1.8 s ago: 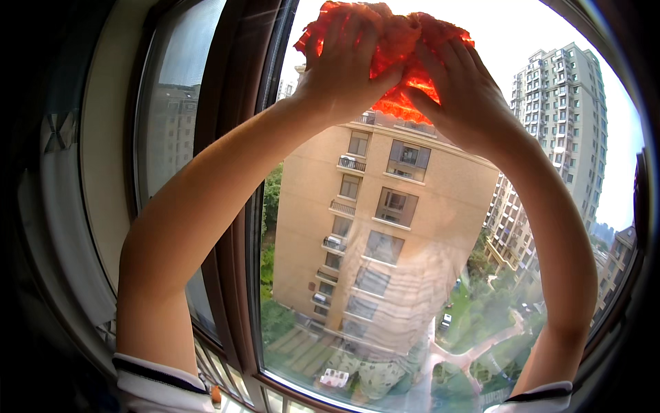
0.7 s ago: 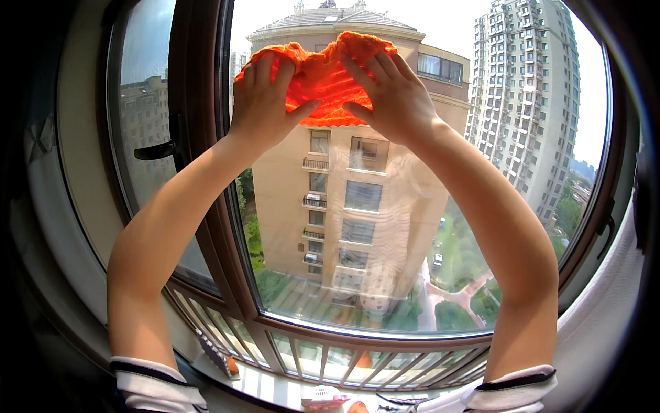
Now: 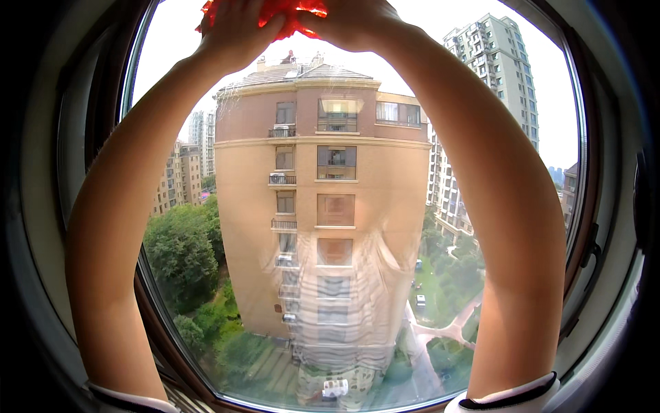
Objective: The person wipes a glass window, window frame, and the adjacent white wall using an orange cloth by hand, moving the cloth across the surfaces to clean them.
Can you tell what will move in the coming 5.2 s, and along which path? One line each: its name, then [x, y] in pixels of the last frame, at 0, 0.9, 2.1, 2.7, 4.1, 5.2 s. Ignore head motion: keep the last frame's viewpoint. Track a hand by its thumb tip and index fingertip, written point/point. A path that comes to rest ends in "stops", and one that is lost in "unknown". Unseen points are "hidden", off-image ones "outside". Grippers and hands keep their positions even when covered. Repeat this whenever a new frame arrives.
orange cloth: [286, 10] [331, 74] [406, 12] [330, 143] [174, 196] [250, 274]
left hand: [275, 22]/outside [307, 110]/[307, 54] [376, 4]/outside [304, 155]/[296, 106] [171, 183]/[141, 146] [254, 297]/[227, 262]
right hand: [297, 20]/outside [355, 109]/[364, 46] [399, 9]/outside [342, 163]/[356, 96] [180, 183]/[169, 138] [275, 299]/[264, 255]

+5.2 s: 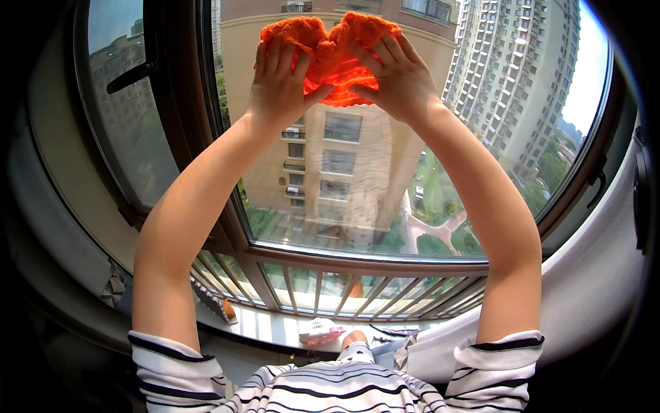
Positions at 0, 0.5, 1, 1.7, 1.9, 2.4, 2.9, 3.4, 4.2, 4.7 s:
orange cloth: [332, 60] [439, 16] [423, 34] [406, 78] [422, 47] outside [484, 36] [409, 106] [282, 24] [235, 52]
left hand: [328, 86]/[309, 48] outside [412, 26]/outside [390, 104]/[392, 64] [410, 77]/[407, 33] outside [484, 26]/outside [403, 132]/[397, 97] [281, 42]/[263, 8] [244, 66]/[222, 48]
right hand: [352, 85]/[352, 41] outside [431, 30]/outside [409, 99]/[437, 68] [423, 61]/[450, 34] outside [496, 21]/[521, 5] [411, 129]/[437, 103] [298, 34]/outside [248, 70]/[252, 28]

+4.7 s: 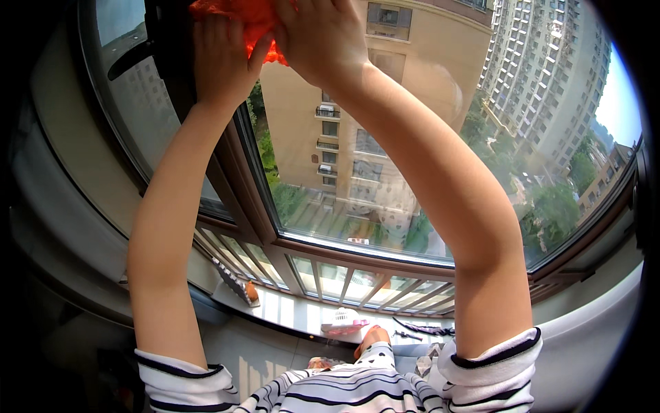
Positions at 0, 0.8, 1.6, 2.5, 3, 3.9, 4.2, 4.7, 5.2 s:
orange cloth: [255, 19] [321, 166] [527, 16] [462, 157] [517, 109] [592, 56] [559, 107] [473, 196] [415, 148]
left hand: [268, 36]/[239, 15] [324, 190]/[308, 159] outside [440, 177]/[443, 146] [492, 131]/[498, 91] unknown
right hand: [272, 39]/outside [339, 189]/[331, 158] unknown

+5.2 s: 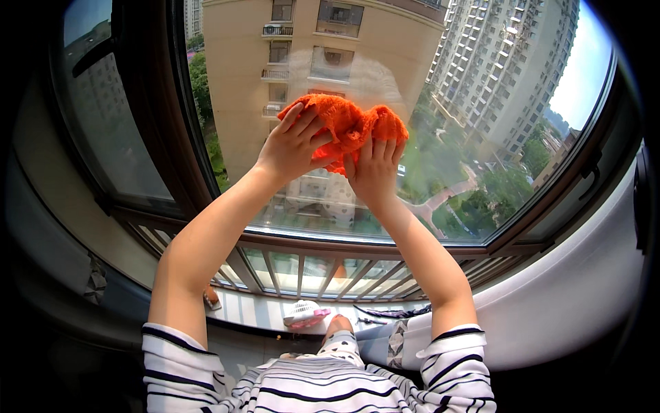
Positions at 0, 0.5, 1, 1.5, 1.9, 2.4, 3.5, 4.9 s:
orange cloth: [348, 131] [231, 24] [214, 93] [241, 187] [280, 189] [404, 114] [368, 212] [236, 194]
left hand: [330, 158]/[326, 133] [233, 51]/[206, 17] [224, 117]/[205, 90] [255, 205]/[235, 183] [289, 210]/[277, 190] [389, 135]/[388, 116] [352, 226]/[363, 214] [244, 209]/[231, 189]
right hand: [346, 154]/[367, 124] [245, 47]/[254, 1] [230, 113]/[222, 79] [265, 199]/[248, 181] [302, 206]/[293, 186] [400, 137]/[421, 107] [368, 227]/[383, 208] [259, 209]/[245, 193]

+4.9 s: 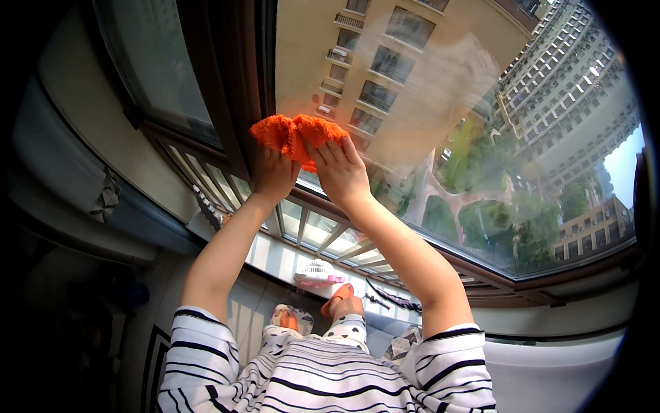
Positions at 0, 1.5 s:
orange cloth: [297, 138] [412, 244]
left hand: [301, 158]/[292, 131] [398, 262]/[405, 247]
right hand: [322, 166]/[310, 141] [416, 263]/[421, 249]

